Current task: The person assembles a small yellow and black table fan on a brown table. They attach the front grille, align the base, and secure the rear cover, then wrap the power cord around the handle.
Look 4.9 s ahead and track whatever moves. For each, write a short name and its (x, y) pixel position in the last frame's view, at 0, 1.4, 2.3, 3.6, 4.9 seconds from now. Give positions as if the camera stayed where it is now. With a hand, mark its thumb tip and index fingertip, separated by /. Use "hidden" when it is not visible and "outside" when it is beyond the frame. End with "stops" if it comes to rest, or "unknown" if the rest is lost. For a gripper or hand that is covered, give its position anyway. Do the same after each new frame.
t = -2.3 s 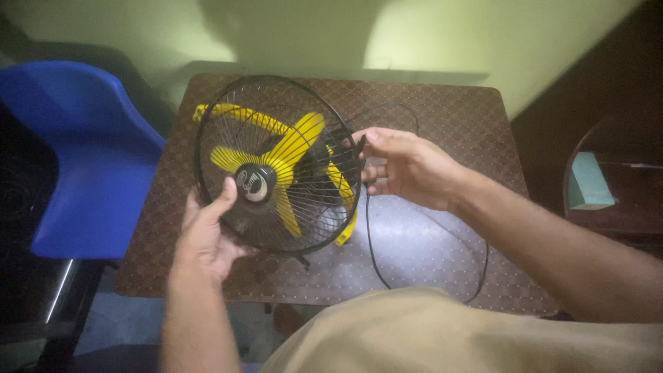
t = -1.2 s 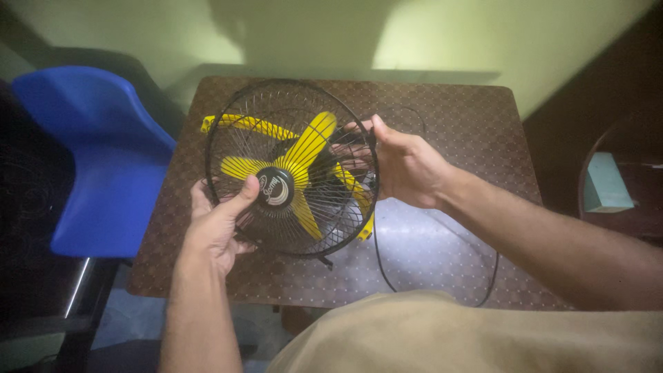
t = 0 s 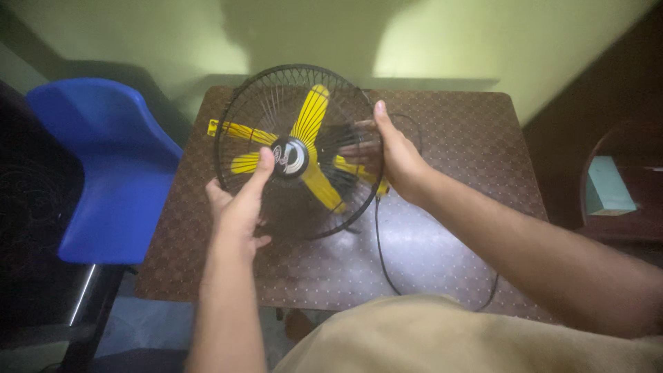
yellow and black table fan: (300, 153) (268, 159) (280, 183) (284, 188) (292, 188)
left hand: (270, 156)/(224, 175) (244, 174)/(186, 204) (262, 206)/(210, 229) (272, 198)/(198, 168) (245, 211)/(247, 235)
right hand: (382, 104)/(352, 125) (354, 136)/(308, 141) (350, 124)/(302, 145) (330, 139)/(311, 158) (339, 149)/(343, 149)

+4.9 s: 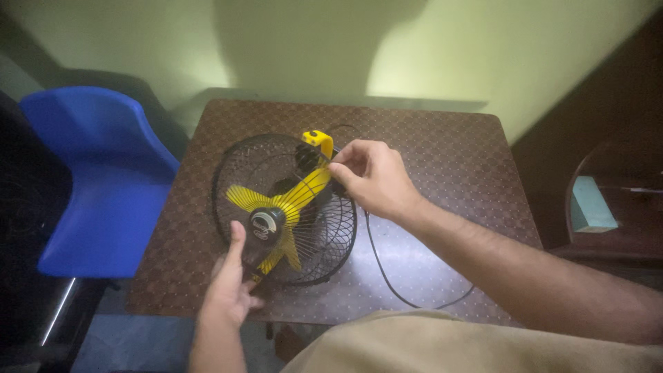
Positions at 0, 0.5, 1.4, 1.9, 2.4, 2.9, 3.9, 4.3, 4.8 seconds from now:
yellow and black table fan: (287, 205) (285, 178) (317, 175) (311, 177) (307, 175) (292, 200) (276, 157) (281, 161) (284, 172)
left hand: (238, 228)/(238, 251) (246, 162)/(194, 164) (319, 123)/(261, 102) (297, 144)/(229, 119) (246, 154)/(243, 166) (216, 206)/(226, 227) (218, 127)/(213, 187) (231, 126)/(225, 172) (214, 156)/(253, 168)
right hand: (335, 168)/(339, 168) (366, 172)/(355, 172) (365, 275)/(352, 273) (392, 193)/(379, 190) (355, 194)/(375, 194) (330, 242)/(354, 199) (328, 191)/(333, 187) (323, 189)/(326, 199) (325, 207)/(329, 210)

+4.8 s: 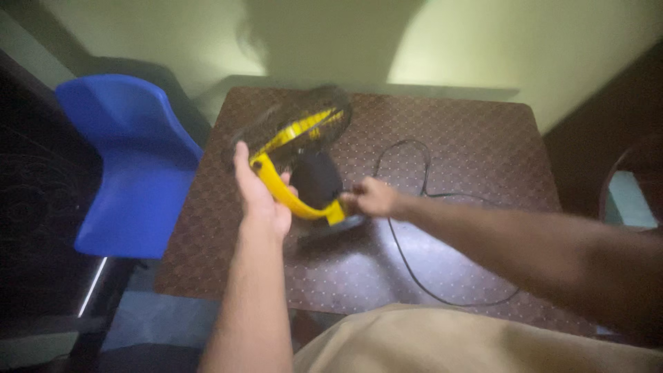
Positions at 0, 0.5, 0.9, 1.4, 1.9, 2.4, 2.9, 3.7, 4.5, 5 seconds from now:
yellow and black table fan: (302, 161) (319, 197) stops
left hand: (234, 142)/(271, 155) (249, 213)/(276, 214) (253, 215)/(297, 218) (256, 213)/(301, 219) stops
right hand: (341, 197)/(345, 201) (364, 231)/(375, 243) (363, 240)/(375, 235) (363, 234)/(376, 211) (363, 236)/(371, 226) (361, 229)/(374, 216) (358, 235)/(373, 220) (365, 227)/(380, 222) (363, 230)/(377, 220) (365, 237)/(376, 213)

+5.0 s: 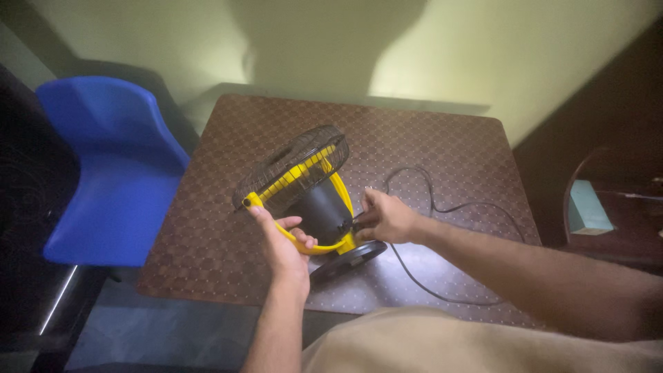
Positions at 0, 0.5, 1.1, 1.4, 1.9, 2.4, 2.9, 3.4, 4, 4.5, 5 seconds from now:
yellow and black table fan: (310, 200) (311, 200) (312, 199) (310, 198) (309, 199) (315, 184) (340, 189) (340, 180) (345, 181) (358, 249) (353, 248)
left hand: (252, 212)/(297, 221) (253, 212)/(298, 221) (254, 212)/(299, 220) (257, 224)/(297, 230) (240, 190)/(220, 200) (262, 151)/(238, 159) (282, 209)/(284, 229) (321, 180)/(329, 197) (315, 158)/(329, 183) (355, 177)/(374, 194) (359, 180)/(341, 182)
right hand: (358, 236)/(368, 212) (353, 230)/(370, 216) (359, 237)/(366, 210) (358, 240)/(366, 207) (351, 249)/(350, 210) (403, 179)/(366, 194) (388, 130)/(391, 130) (342, 108)/(361, 116) (385, 76)/(367, 111) (353, 193)/(341, 193) (374, 182)/(338, 193)

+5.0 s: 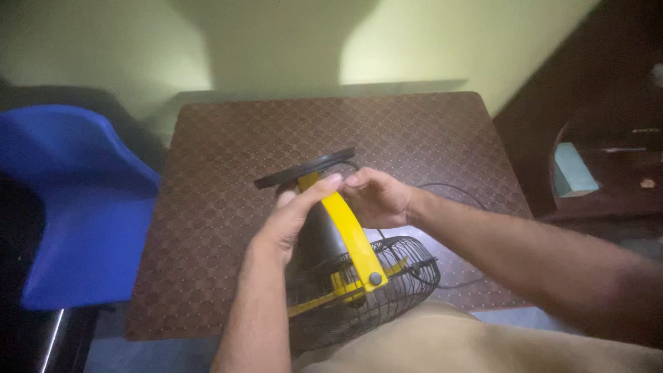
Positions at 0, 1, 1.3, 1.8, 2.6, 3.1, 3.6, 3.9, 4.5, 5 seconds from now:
yellow and black table fan: (340, 252) (342, 251) (334, 253) (343, 251) (336, 245) (339, 241) (342, 235) (335, 223) (335, 222) (341, 222)
left hand: (336, 182)/(319, 181) (288, 194)/(287, 194) (283, 189)/(287, 199) (341, 197)/(318, 187) (334, 190)/(336, 209) (341, 188)/(339, 211) (349, 191)/(346, 212) (338, 189)/(337, 208) (349, 268)/(318, 183) (377, 248)/(360, 179)
right hand: (353, 180)/(317, 194) (319, 181)/(302, 194) (315, 182)/(300, 196) (315, 189)/(300, 189) (326, 182)/(301, 182) (320, 189)/(307, 174) (333, 174)/(322, 167) (330, 164)/(320, 166) (354, 230)/(312, 197) (364, 233)/(328, 203)

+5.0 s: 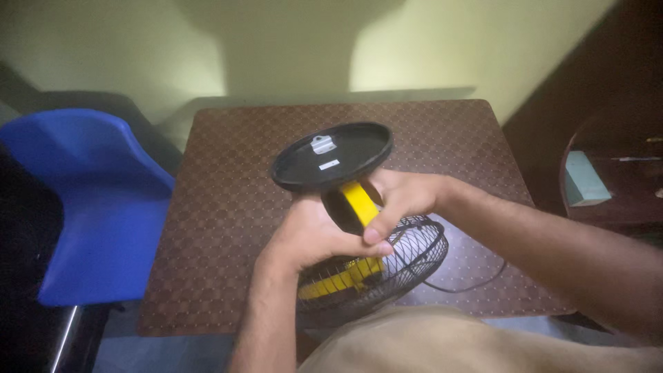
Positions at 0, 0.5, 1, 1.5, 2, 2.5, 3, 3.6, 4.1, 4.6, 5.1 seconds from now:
yellow and black table fan: (350, 226) (356, 215) (353, 207) (357, 216) (375, 220) (381, 225) (301, 188) (295, 215) stops
left hand: (385, 251)/(368, 185) (367, 204)/(328, 142) (353, 164)/(320, 129) (313, 156)/(319, 144) (356, 158)/(341, 140) (320, 245)/(320, 254) (199, 143)/(195, 119) (286, 137)/(232, 121) (256, 188)/(221, 172) (312, 285)/(284, 263) (310, 280)/(287, 261)
right hand: (372, 237)/(337, 208) (354, 195)/(338, 162) (360, 168)/(363, 127) (375, 154)/(366, 146) (401, 166)/(395, 153) (401, 157)/(397, 175) (364, 179)/(336, 193) (359, 248)/(345, 257) (367, 225)/(365, 183) (349, 239)/(336, 157) (349, 218)/(345, 169)

